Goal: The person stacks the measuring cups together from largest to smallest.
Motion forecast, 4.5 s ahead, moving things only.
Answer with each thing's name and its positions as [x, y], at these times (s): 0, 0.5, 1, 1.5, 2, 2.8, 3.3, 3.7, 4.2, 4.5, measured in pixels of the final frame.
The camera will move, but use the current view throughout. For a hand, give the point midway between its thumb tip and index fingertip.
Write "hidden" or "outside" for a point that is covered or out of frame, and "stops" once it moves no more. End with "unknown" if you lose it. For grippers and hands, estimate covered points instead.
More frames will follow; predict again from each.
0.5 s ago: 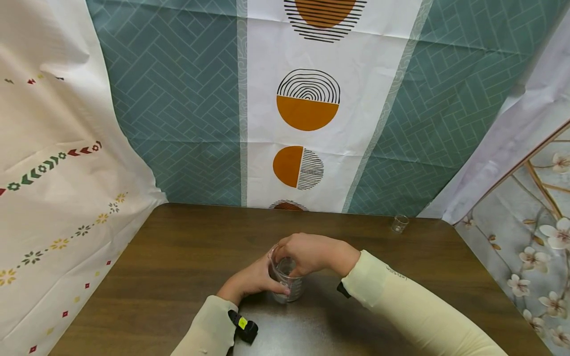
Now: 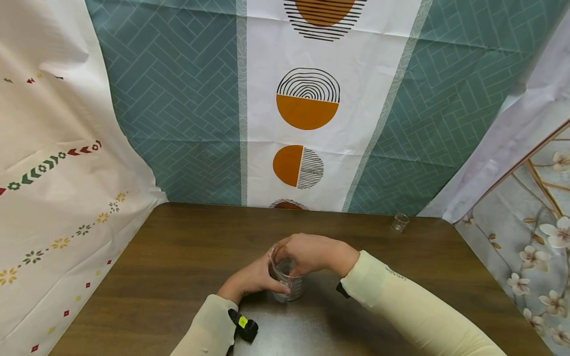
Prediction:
right hand: [280, 273] [281, 273] [282, 274] [282, 274] [282, 275] [285, 272] [287, 268] [288, 264] [291, 257] [296, 255]

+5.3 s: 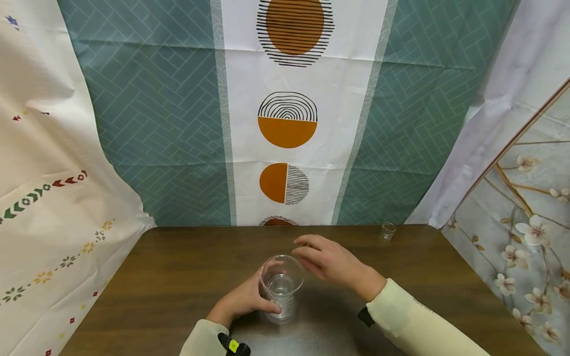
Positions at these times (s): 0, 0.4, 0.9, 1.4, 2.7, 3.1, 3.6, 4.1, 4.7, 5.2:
right hand: [294, 260] [299, 255] [304, 249] [310, 245] [328, 235] [335, 231] [341, 229] [348, 227] [357, 228] [363, 226]

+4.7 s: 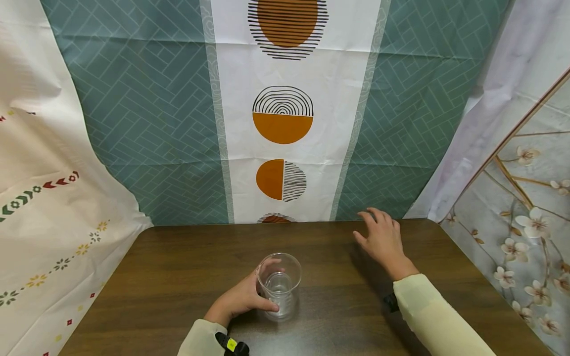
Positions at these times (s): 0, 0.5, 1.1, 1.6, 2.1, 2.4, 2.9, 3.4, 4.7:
right hand: [355, 224] [361, 222] [368, 219] [373, 217] [375, 216] [376, 216] [378, 216] stops

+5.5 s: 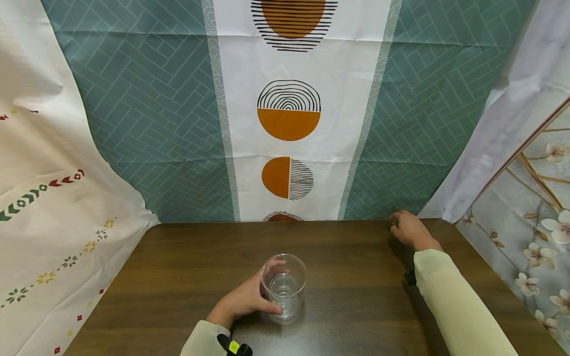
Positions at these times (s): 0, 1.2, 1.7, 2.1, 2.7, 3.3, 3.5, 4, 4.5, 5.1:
smallest clear glass measuring cup: [394, 225] [397, 227] [396, 227] [393, 224] [386, 222] [378, 222] [374, 222] [366, 223] [359, 224] [350, 229]
right hand: [390, 223] [392, 224] [392, 222] [388, 218] [380, 215] [373, 215] [368, 215] [359, 216] [352, 218] [342, 221]

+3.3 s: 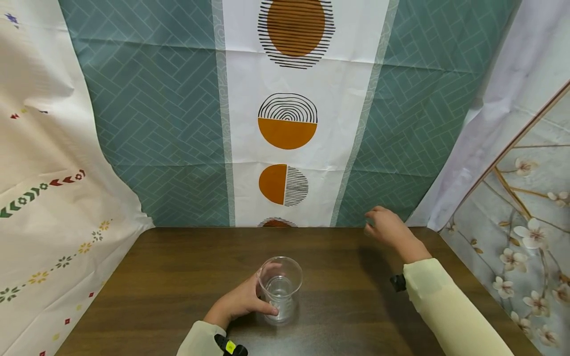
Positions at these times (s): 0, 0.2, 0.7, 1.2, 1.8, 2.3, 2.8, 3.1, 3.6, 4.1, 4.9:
smallest clear glass measuring cup: [370, 226] [366, 226] [359, 226] [352, 227] [345, 231] [339, 234] [333, 235] [329, 238] [324, 241] [319, 244] [309, 249]
right hand: [364, 220] [360, 220] [352, 221] [346, 222] [337, 225] [331, 230] [325, 231] [322, 233] [317, 236] [311, 241] [299, 247]

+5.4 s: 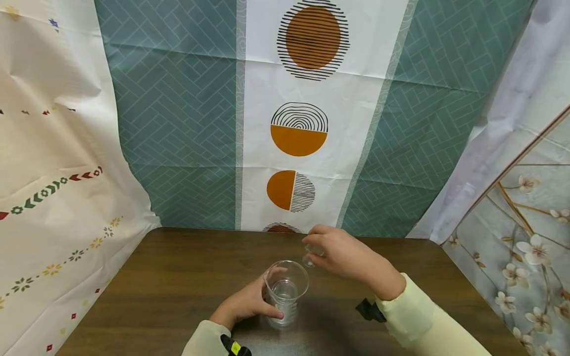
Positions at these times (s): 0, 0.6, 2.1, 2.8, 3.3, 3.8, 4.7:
smallest clear glass measuring cup: [313, 255] [305, 258] [292, 273] [288, 280] [286, 283] [284, 286] [282, 289]
right hand: [303, 252] [295, 257] [284, 271] [280, 276] [276, 280] [275, 284] [273, 289]

